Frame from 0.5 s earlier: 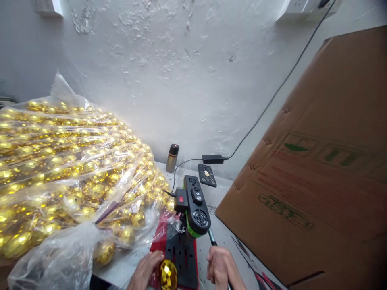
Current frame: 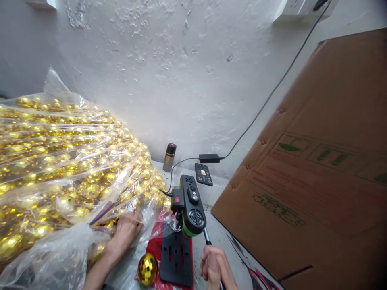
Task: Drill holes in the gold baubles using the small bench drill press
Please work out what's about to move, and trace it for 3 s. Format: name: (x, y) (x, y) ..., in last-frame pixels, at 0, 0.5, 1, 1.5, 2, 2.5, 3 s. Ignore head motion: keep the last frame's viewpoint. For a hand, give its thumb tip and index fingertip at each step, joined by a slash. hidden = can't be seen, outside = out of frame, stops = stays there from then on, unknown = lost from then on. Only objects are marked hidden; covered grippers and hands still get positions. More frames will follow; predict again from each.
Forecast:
drill press lever handle: hidden (214, 264) (214, 263) (214, 264) (215, 263) (223, 255) (222, 255)
gold faceted bauble: hidden (145, 239) (168, 240) (175, 251) (176, 249) (179, 249) (172, 240)

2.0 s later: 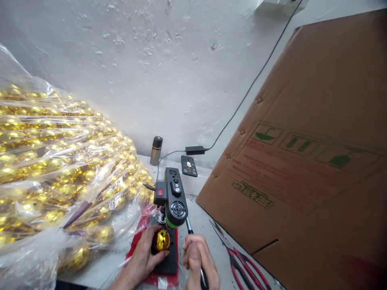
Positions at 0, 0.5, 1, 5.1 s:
drill press lever handle: (195, 250) (201, 242) (200, 243) hidden
gold faceted bauble: (162, 239) (164, 239) (158, 231) (153, 270)
left hand: (164, 251)/(162, 229) (165, 251)/(166, 228) (159, 237)/(158, 221) (151, 268)/(153, 252)
right hand: (194, 242)/(180, 258) (197, 226)/(185, 244) (195, 226)/(185, 245) unknown

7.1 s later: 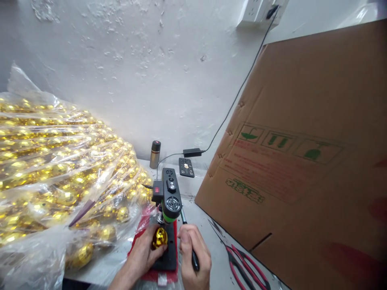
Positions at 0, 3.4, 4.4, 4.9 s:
left hand: (163, 244)/(163, 228) (166, 248)/(166, 228) (136, 212)/(135, 205) unknown
right hand: (185, 232)/(177, 242) (189, 228)/(180, 245) (184, 238)/(176, 254) (184, 238)/(175, 255)

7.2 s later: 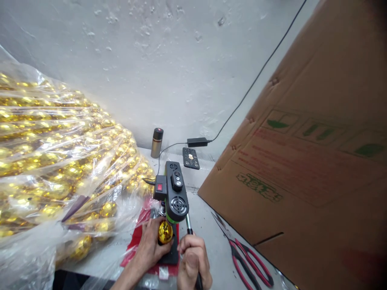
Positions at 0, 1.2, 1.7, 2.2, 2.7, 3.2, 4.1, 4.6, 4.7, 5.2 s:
gold faceted bauble: (165, 232) (167, 231) (158, 255) hidden hidden hidden hidden hidden hidden hidden
gold faceted bauble: hidden hidden hidden (121, 206) (143, 224) (158, 226) (164, 232) stops
left hand: (168, 240)/(166, 224) (171, 240)/(167, 220) (143, 245)/(144, 227) (123, 206)/(121, 203) (143, 218)/(144, 211) (161, 230)/(156, 218) (167, 241)/(165, 225) (168, 242)/(166, 226) (168, 241)/(166, 225) (169, 240)/(167, 222)

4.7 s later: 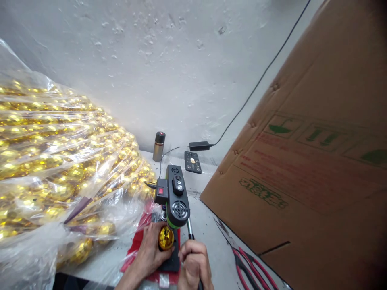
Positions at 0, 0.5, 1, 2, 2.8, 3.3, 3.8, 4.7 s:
left hand: (169, 247)/(166, 230) (170, 246)/(168, 227) (171, 246)/(169, 227) (170, 246)/(169, 226) (119, 238)/(124, 226) unknown
right hand: (193, 255)/(180, 270) (193, 257)/(181, 267) (193, 258)/(183, 268) (191, 260)/(179, 272) (196, 242)/(186, 258) unknown

